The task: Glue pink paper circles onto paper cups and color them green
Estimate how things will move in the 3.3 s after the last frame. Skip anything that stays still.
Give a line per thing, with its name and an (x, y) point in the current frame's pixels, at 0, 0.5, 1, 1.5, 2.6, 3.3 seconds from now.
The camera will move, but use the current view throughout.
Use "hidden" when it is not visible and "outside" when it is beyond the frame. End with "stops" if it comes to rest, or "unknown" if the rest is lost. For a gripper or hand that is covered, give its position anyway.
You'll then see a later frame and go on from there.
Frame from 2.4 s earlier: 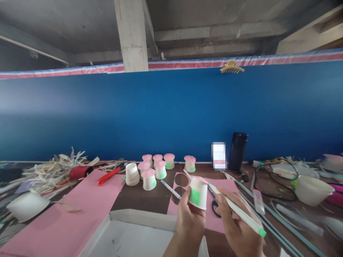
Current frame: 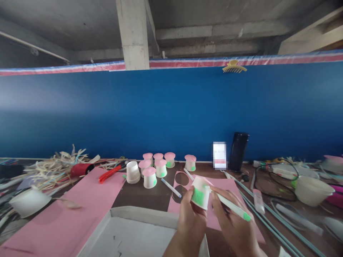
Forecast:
white marker with green end: (230, 205) (231, 205) (231, 205) (231, 205) (232, 205) (239, 212)

